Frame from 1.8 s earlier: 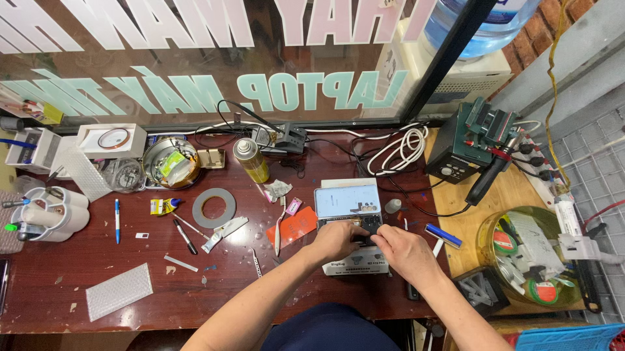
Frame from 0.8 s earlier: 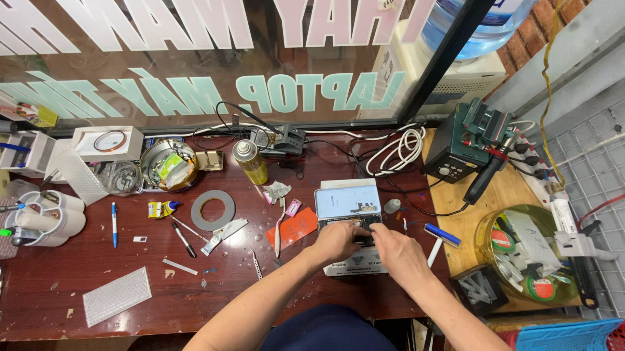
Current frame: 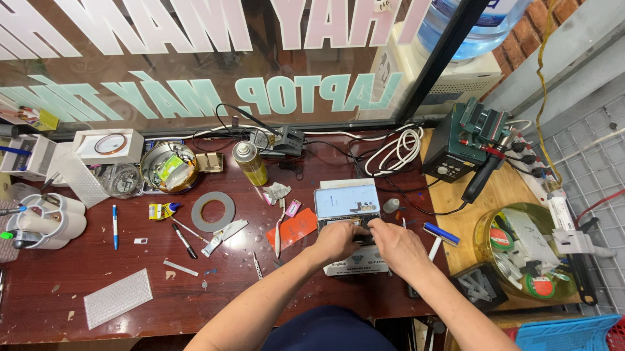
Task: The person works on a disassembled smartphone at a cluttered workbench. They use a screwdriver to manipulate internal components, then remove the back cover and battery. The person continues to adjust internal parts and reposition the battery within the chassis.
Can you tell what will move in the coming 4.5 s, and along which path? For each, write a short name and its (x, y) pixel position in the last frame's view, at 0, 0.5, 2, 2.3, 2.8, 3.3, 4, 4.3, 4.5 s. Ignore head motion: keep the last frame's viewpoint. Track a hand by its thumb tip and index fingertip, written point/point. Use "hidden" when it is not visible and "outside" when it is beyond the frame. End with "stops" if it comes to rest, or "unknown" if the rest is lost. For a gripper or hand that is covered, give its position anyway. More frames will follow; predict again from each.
left hand: (355, 248)/(366, 233) (356, 247)/(366, 233) (368, 251)/(375, 229) (369, 245)/(376, 228) stops
right hand: (374, 233)/(372, 224) (374, 233)/(365, 228) (409, 233)/(404, 226) (411, 233)/(406, 225) (410, 234)/(404, 226) (399, 238)/(394, 221) (394, 232)/(392, 225) stops

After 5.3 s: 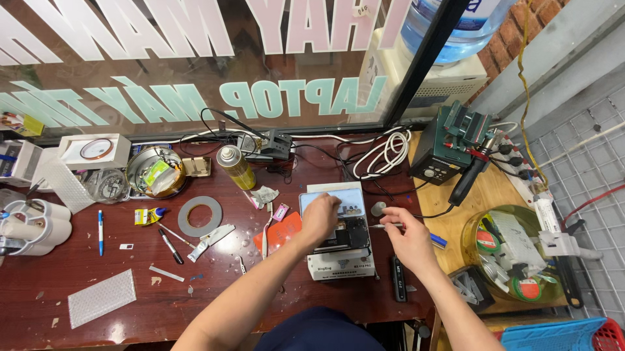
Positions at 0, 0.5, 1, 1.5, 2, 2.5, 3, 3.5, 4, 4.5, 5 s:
small silver precision screwdriver: (387, 225) (379, 222) (373, 222) (374, 222) hidden hidden hidden hidden (375, 217) (382, 225) (383, 225)
left hand: (336, 205)/(339, 204) (327, 197)/(335, 193) (344, 250)/(348, 231) (344, 250)/(352, 231) (343, 251)/(350, 231) (341, 253)/(349, 233) (341, 252)/(348, 233) (343, 246)/(347, 229) (359, 226)/(358, 223) (331, 201)/(330, 200) (352, 246)/(356, 232)
right hand: (388, 225)/(386, 211) (378, 221)/(374, 207) (374, 219)/(372, 207) (378, 215)/(378, 206) (360, 220)/(354, 210) (360, 226)/(349, 207) (358, 217)/(362, 215) (359, 219)/(348, 212) (379, 215)/(372, 207) (387, 218)/(379, 211) (389, 218)/(382, 210)

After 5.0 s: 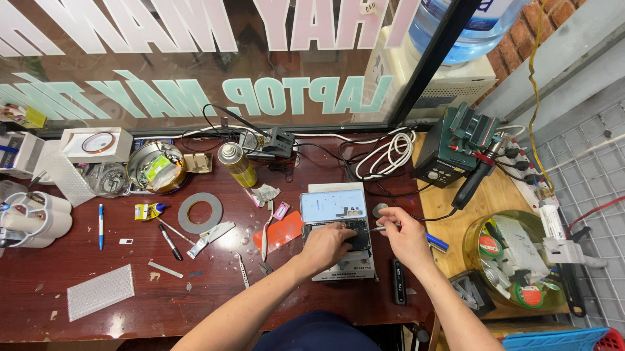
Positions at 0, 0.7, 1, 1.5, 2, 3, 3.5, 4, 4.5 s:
small silver precision screwdriver: (381, 228) (379, 229) (374, 227) (367, 224) (360, 221) (379, 219) stops
left hand: (348, 249)/(353, 235) (348, 251)/(353, 235) (347, 251)/(352, 235) (346, 251)/(351, 235) (342, 250)/(349, 235) (338, 202)/(337, 202) (344, 246)/(347, 236) (339, 248)/(348, 235) (339, 248)/(348, 235)
right hand: (387, 221)/(380, 213) (386, 221)/(380, 211) (371, 224)/(367, 212) (362, 224)/(363, 218) (370, 220)/(359, 214) (382, 216)/(376, 206) stops

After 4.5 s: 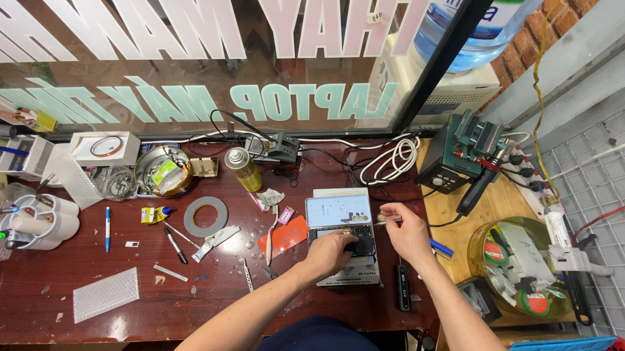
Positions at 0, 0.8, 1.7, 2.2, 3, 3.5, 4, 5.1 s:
small silver precision screwdriver: (382, 223) hidden hidden hidden (377, 223) (407, 223) (402, 245) (386, 278)
left hand: (346, 253)/(355, 239) (347, 256)/(355, 240) (345, 256)/(353, 240) (344, 255)/(353, 239) (363, 235)/(365, 222) (367, 227)/(367, 224) (350, 204)/(343, 204) (243, 268)/(237, 270)
right hand: (388, 218)/(384, 207) (376, 218)/(374, 209) (370, 223)/(362, 203) (367, 226)/(369, 209) (384, 221)/(376, 210) (412, 219)/(409, 209) (415, 246)/(413, 243) (399, 225)/(402, 218)

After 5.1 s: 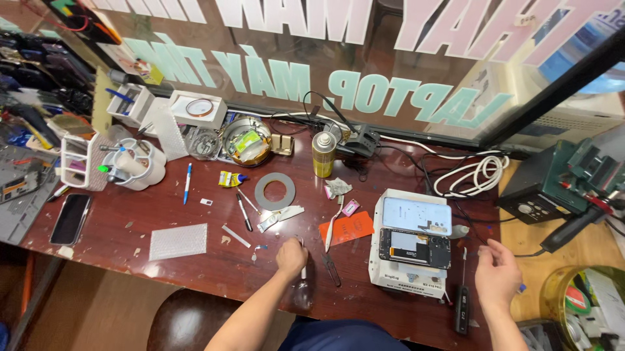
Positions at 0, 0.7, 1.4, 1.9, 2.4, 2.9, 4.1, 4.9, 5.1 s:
perforated metal tweezers: (303, 258) (443, 277) (441, 271) (439, 272) (439, 274) (464, 281) (455, 277) (467, 268) (466, 265)
left hand: (306, 248)/(299, 248) (423, 265)/(422, 257) (427, 263)/(436, 241) (425, 262)/(436, 242) (427, 263)/(439, 240) (434, 271)/(439, 238) stops
right hand: (485, 248)/(489, 242) (433, 276)/(433, 265) (433, 275)/(426, 272) (432, 274)/(427, 273) (431, 275)/(433, 270) (461, 284)/(459, 277) (448, 283)/(449, 268) (457, 266)/(459, 260) (459, 266)/(458, 262)

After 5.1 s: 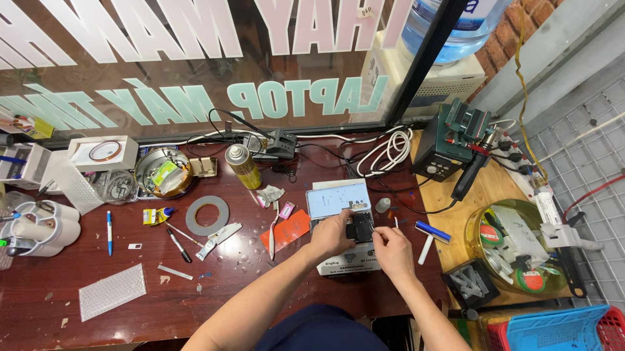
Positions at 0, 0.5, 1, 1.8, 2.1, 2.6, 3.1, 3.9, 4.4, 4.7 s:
perforated metal tweezers: (374, 231) (393, 224) (362, 226) (357, 226) (357, 226) (362, 226) (377, 223) (385, 224) (334, 244) (252, 262)
black phone camera cover plate: (361, 217) (361, 217) (361, 217) (361, 217) (361, 217) (361, 215) (348, 209) (339, 198) stops
left hand: (352, 246)/(350, 214) (352, 241)/(353, 219) (352, 242)/(355, 231) (349, 243)/(354, 232) (351, 241)/(353, 230) (350, 223)/(354, 215) (338, 212)/(338, 210) (331, 198)/(331, 199) (336, 247)/(342, 248) (260, 249)/(259, 255)
right hand: (374, 235)/(375, 231) (390, 232)/(393, 225) (365, 230)/(366, 226) (359, 231)/(364, 231) (359, 231)/(364, 230) (361, 231)/(366, 227) (377, 227)/(381, 224) (386, 231)/(390, 227) (337, 250)/(342, 246) (381, 225)/(384, 219)

